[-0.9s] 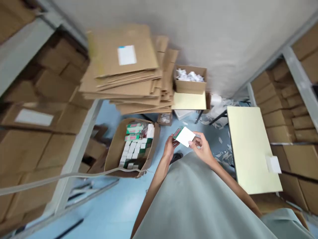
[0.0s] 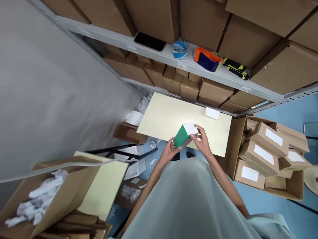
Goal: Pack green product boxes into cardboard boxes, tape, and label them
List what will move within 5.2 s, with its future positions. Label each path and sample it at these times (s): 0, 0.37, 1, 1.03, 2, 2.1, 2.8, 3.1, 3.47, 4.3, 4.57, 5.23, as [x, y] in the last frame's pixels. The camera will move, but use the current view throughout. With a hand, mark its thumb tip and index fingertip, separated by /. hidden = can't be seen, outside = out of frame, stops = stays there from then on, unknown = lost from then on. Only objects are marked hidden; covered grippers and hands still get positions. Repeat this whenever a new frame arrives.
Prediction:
green product box: [185, 135] [176, 123] [183, 121] [184, 121] [171, 123] [168, 124] [174, 126] [177, 128] [181, 125] [181, 128] [183, 130] [179, 135]
left hand: [182, 148]/[176, 138] [169, 134]/[171, 131] unknown
right hand: [190, 134]/[193, 126] [180, 113]/[183, 113] [189, 110]/[191, 110] [190, 110]/[191, 110] [178, 114]/[183, 113] [175, 115]/[181, 114] [179, 119]/[187, 115] [183, 119]/[188, 115] [188, 119]/[195, 113] [186, 120]/[193, 114] [188, 121]/[193, 118] [180, 136]/[185, 124]

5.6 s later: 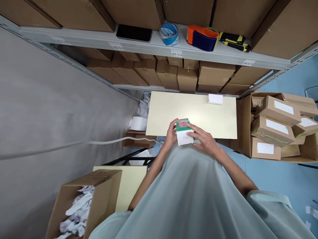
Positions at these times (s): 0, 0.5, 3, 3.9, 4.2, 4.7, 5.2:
green product box: [184, 131] [194, 119] [151, 103] [154, 102] stops
left hand: [184, 131]/[180, 121] [185, 131]/[179, 118] [150, 111]/[151, 109] [112, 152]/[118, 153] [115, 193]/[121, 189] outside outside
right hand: [191, 142]/[184, 135] [198, 123]/[206, 108] [149, 99]/[156, 93] [138, 136]/[141, 133] [129, 173]/[132, 169] outside outside

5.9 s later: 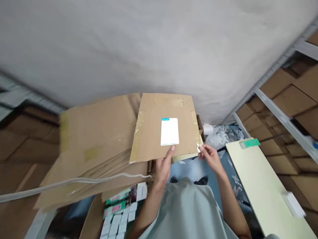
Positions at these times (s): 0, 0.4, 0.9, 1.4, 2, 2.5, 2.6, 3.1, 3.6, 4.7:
folding cardboard shipping box: [166, 127] [233, 122] [269, 163] [275, 167] [277, 170] [280, 173] [280, 173] [278, 173] [283, 173] [281, 175]
left hand: [173, 146]/[169, 139] [240, 141]/[230, 140] [274, 153]/[263, 150] [267, 150]/[263, 146] [273, 156]/[270, 153] [276, 157]/[273, 157] [277, 161]/[274, 159] [275, 171]/[275, 165] [275, 163]/[280, 155] [269, 162]/[266, 158]
right hand: [200, 147]/[199, 152] [279, 168]/[273, 166] [304, 194]/[306, 196] [296, 193]/[294, 195] [298, 189]/[289, 191] [299, 190]/[296, 188] [296, 188]/[294, 188] [281, 188]/[285, 184] [291, 191]/[304, 192] [296, 191]/[295, 194]

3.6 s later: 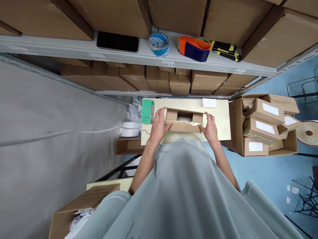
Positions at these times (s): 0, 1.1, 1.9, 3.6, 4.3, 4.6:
left hand: [173, 122]/[166, 107] [171, 121]/[167, 117] [170, 116]/[168, 112] [171, 118]/[169, 115] [174, 112]/[167, 101] [188, 70]/[181, 52]
right hand: [200, 124]/[204, 112] [201, 120]/[203, 115] [199, 116]/[200, 113] [198, 115]/[197, 111] [195, 107]/[198, 100] [186, 52]/[198, 42]

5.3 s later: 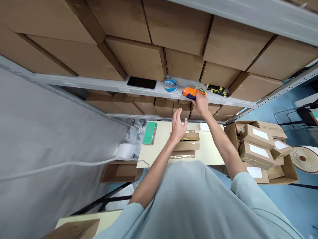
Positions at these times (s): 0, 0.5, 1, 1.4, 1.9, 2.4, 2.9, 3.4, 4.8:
orange and blue tape dispenser: [193, 94] [188, 144] [187, 146] [188, 147] [188, 149] [185, 151] [191, 142] [188, 139] [186, 142]
left hand: [185, 118]/[182, 109] [173, 143]/[173, 137] [173, 145]/[176, 142] [175, 147]/[176, 145] [175, 149]/[175, 148] [171, 150]/[171, 152] [168, 143]/[167, 144] [169, 142]/[167, 143] [170, 142]/[167, 138]
right hand: [189, 99]/[194, 97] [185, 151]/[191, 146] [185, 155]/[191, 150] [185, 156]/[191, 153] [185, 158]/[191, 154] [184, 161]/[191, 156] [190, 149]/[198, 146] [186, 146]/[193, 143] [184, 148]/[189, 144]

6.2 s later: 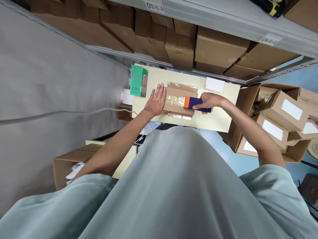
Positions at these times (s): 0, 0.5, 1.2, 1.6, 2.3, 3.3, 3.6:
folding cardboard shipping box: [179, 101] [183, 100] [183, 101] [182, 102] [170, 103] [174, 102] [177, 101]
orange and blue tape dispenser: [197, 104] [220, 106] [209, 107] [203, 108] [211, 90] outside outside
left hand: [174, 108]/[165, 88] [175, 107]/[166, 88] [176, 109]/[166, 88] [177, 113]/[168, 89] [191, 107]/[183, 76] [172, 94]/[162, 75] [186, 115]/[189, 104]
right hand: [190, 111]/[200, 112] [215, 115]/[222, 112] [207, 111]/[210, 111] [201, 112]/[203, 111] [204, 96]/[214, 94] [203, 74]/[208, 60] [190, 110]/[193, 101]

